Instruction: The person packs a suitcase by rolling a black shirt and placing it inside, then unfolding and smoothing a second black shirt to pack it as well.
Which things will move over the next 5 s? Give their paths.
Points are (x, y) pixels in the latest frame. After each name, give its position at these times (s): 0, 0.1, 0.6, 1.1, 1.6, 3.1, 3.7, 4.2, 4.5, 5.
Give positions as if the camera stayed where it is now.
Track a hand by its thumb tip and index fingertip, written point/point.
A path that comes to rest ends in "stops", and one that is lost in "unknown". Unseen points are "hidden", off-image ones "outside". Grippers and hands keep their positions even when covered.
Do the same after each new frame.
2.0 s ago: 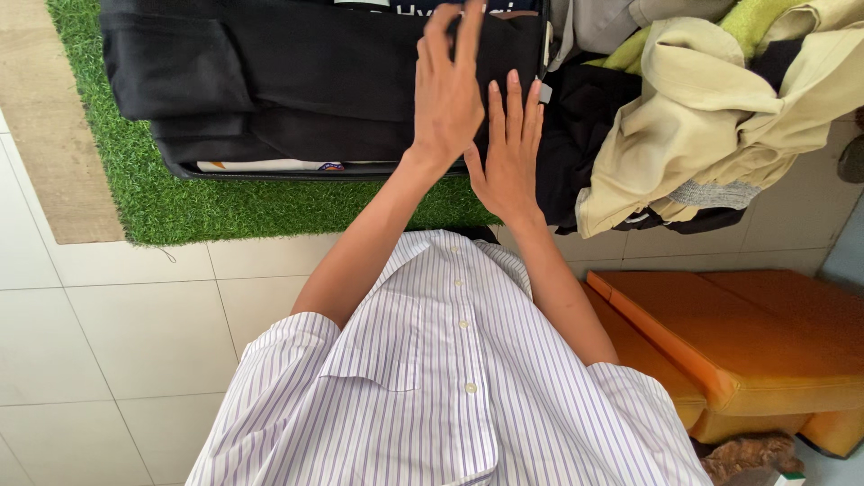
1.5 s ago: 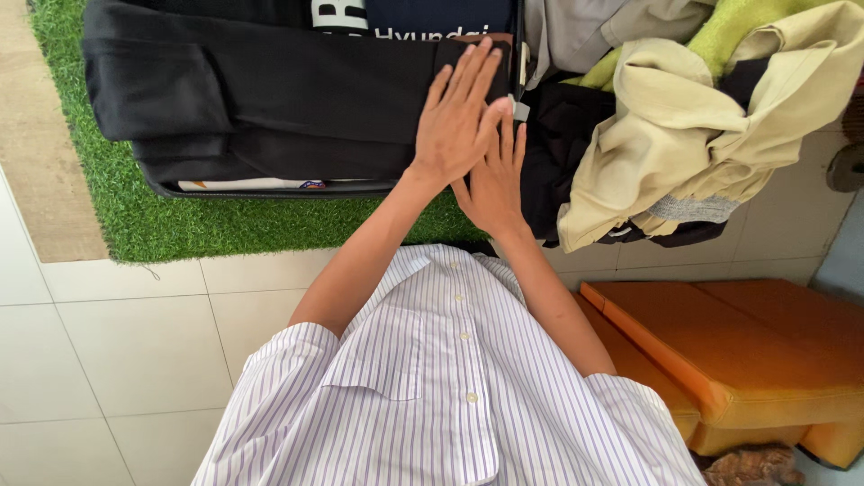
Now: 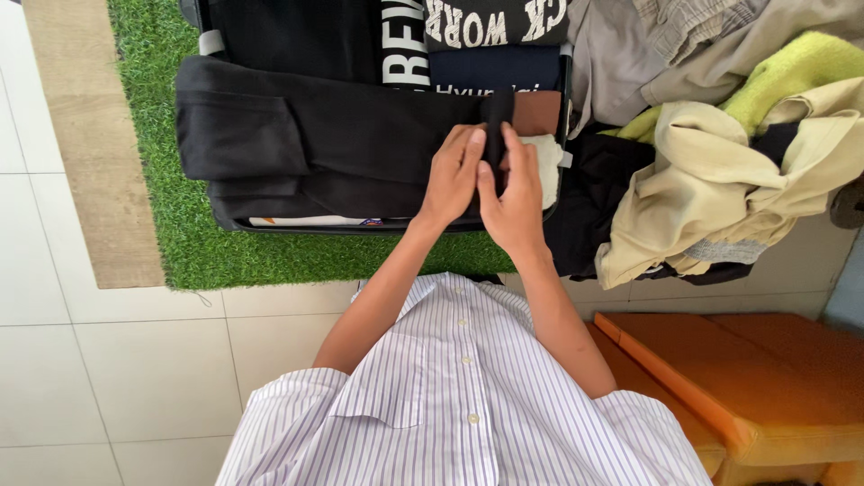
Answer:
plain black garment with pocket: (348, 146) (348, 142) (345, 152) (336, 152) (343, 149) (337, 155) (356, 165) (351, 160) stops
left hand: (479, 134)/(488, 127) (468, 129)/(481, 120) (451, 130)/(439, 92) (455, 153)/(450, 126) (444, 175)/(446, 146) (417, 165)/(403, 122) (451, 175)/(436, 129) (423, 176)/(420, 131) (418, 181)/(394, 133) (376, 176)/(372, 132)
right hand: (482, 163)/(505, 123) (469, 171)/(484, 129) (444, 212)/(460, 169) (474, 185)/(496, 152) (469, 166)/(486, 137) (427, 163)/(442, 132) (465, 170)/(480, 135) (452, 176)/(468, 136) (427, 180)/(446, 135) (424, 172)/(444, 138)

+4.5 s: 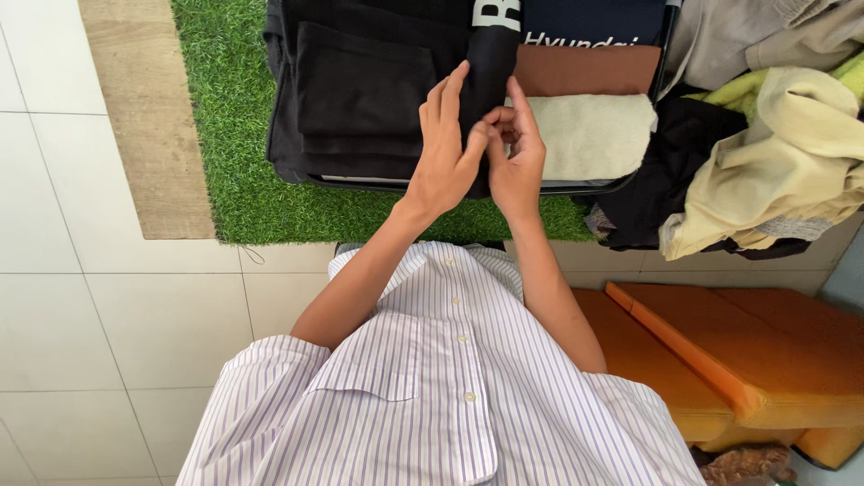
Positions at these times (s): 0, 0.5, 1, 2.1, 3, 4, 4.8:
plain black garment with pocket: (398, 97) (400, 100) (397, 97) (363, 89) (351, 85) (373, 96) (397, 115)
left hand: (480, 128)/(462, 70) (429, 121)/(436, 68) (408, 119)/(424, 75) (362, 110)/(341, 75) (362, 180)/(349, 172) (345, 148)/(315, 140) (319, 103)/(317, 90)
right hand: (484, 128)/(511, 79) (480, 120)/(502, 84) (443, 116)/(476, 71) (392, 119)/(403, 72) (356, 24)/(366, 11) (433, 60)/(462, 83) (427, 175)/(418, 128)

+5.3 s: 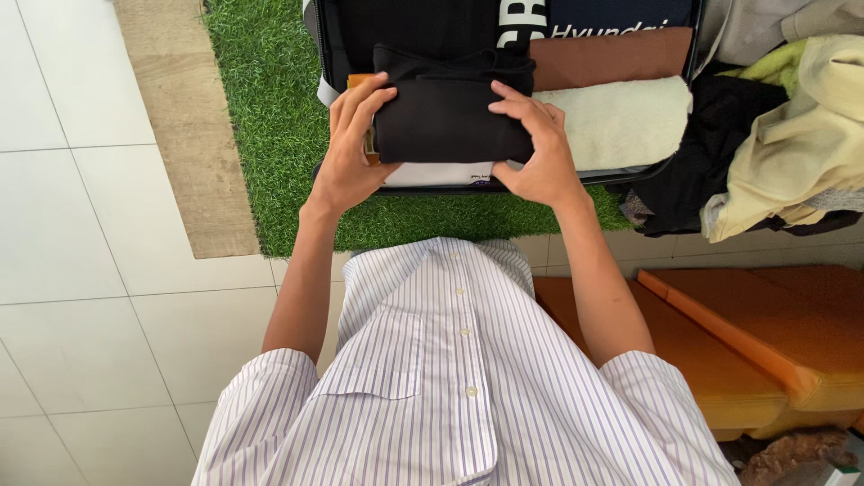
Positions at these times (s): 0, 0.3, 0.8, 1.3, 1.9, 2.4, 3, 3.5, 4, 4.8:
plain black garment with pocket: (451, 111) (454, 74) (452, 49) (489, 29) outside (515, 16) (508, 34) (562, 27) (627, 28) (615, 38)
left hand: (412, 161)/(397, 90) (400, 85)/(388, 63) (374, 28)/(379, 59) outside outside outside outside outside (531, 41)/(565, 9) (560, 14)/(517, 7)
right hand: (499, 165)/(493, 113) (517, 86)/(523, 57) (530, 51)/(537, 33) (570, 53)/outside outside outside (558, 19)/(519, 27) (591, 39)/(553, 25) (655, 57)/(618, 27) (713, 27)/outside

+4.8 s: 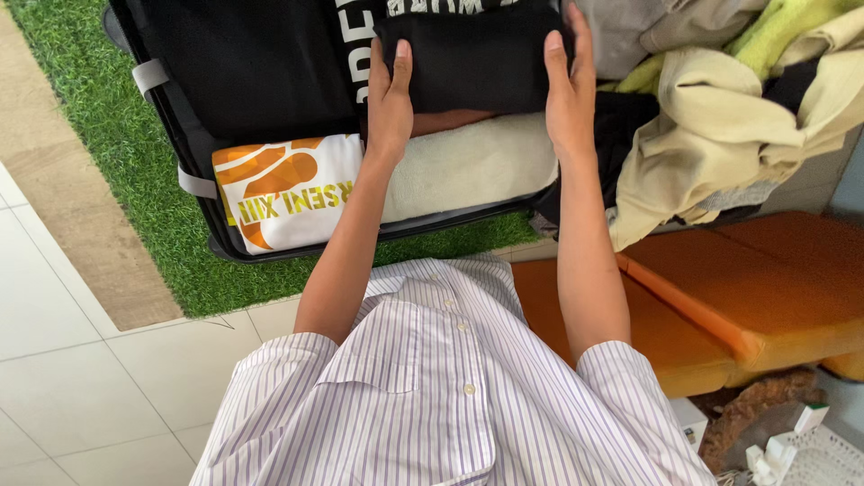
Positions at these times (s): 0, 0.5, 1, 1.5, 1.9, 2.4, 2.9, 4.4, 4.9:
plain black garment with pocket: (473, 62) (459, 65) (468, 58) (455, 41) (479, 36) (473, 39) (441, 68) stops
left hand: (402, 51)/(375, 42) (379, 57)/(359, 46) (392, 26)/(381, 16) (385, 25)/outside (474, 18)/outside (438, 12)/outside (347, 45)/outside (405, 323)/(410, 312) (439, 347)/(451, 335)
right hand: (554, 46)/(577, 4) (504, 44)/(519, 16) (534, 11)/outside (497, 44)/outside (488, 43)/outside (483, 46)/outside (547, 79)/(567, 26) (417, 324)/(417, 298) (448, 349)/(453, 324)

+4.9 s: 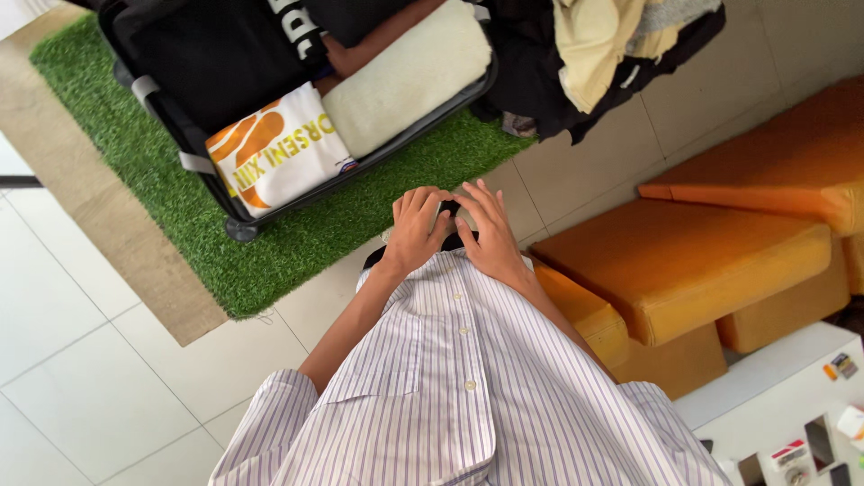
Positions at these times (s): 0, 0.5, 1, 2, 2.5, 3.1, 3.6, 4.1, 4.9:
black shirt with small cream text: (524, 38) (524, 38) (524, 38) (524, 38) (573, 21) (566, 40) (531, 21) (450, 51) (449, 11)
beige garment with gray trim: (614, 34) (614, 34) (614, 34) outside outside outside outside outside outside
left hand: (446, 215)/(451, 197) (541, 156)/(550, 131) (585, 92)/(587, 42) (589, 42)/(583, 7) (555, 38)/(547, 33) (490, 59)/(509, 38) (443, 59)/(456, 30) (342, 106)/(348, 80) (405, 44)/(363, 18)
right hand: (459, 222)/(456, 198) (552, 159)/(554, 135) (597, 95)/(602, 71) outside outside outside outside outside outside

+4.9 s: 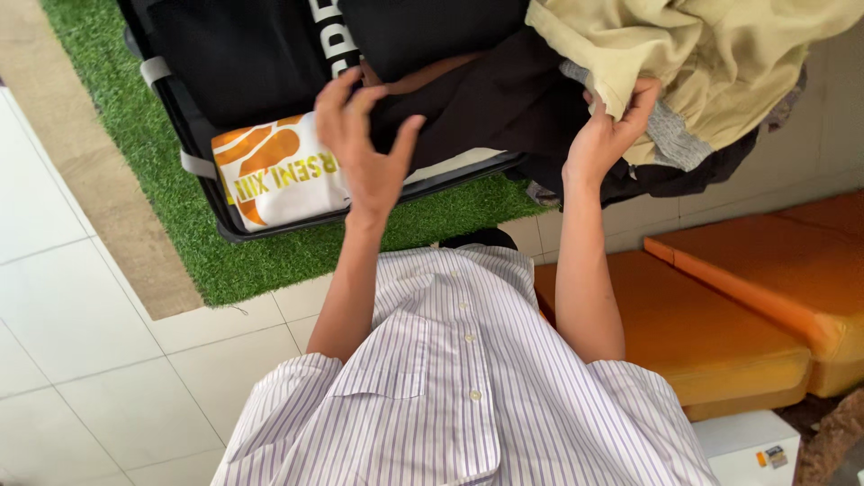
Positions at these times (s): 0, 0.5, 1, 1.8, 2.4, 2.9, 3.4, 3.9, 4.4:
black shirt with small cream text: (479, 101) (481, 117) (506, 93) (477, 119) (365, 139) (386, 145) (351, 142) (376, 146) (384, 157)
beige garment with gray trim: (682, 65) (718, 31) outside (745, 21) stops
left hand: (423, 121)/(381, 90) (530, 96)/(535, 53) (394, 113)/(408, 93) (358, 147)/(347, 119) (212, 149)/(184, 130) (287, 128)/(255, 82) (183, 101)/(170, 99) (191, 136)/(213, 126) (188, 124)/(229, 108)
right hand: (607, 84)/(614, 94) (792, 55)/(784, 73) outside (361, 103)/(335, 82) (418, 123)/(412, 94) (290, 149)/(260, 99) (445, 137)/(437, 65) (528, 72)/(547, 31) (592, 19)/(608, 44)

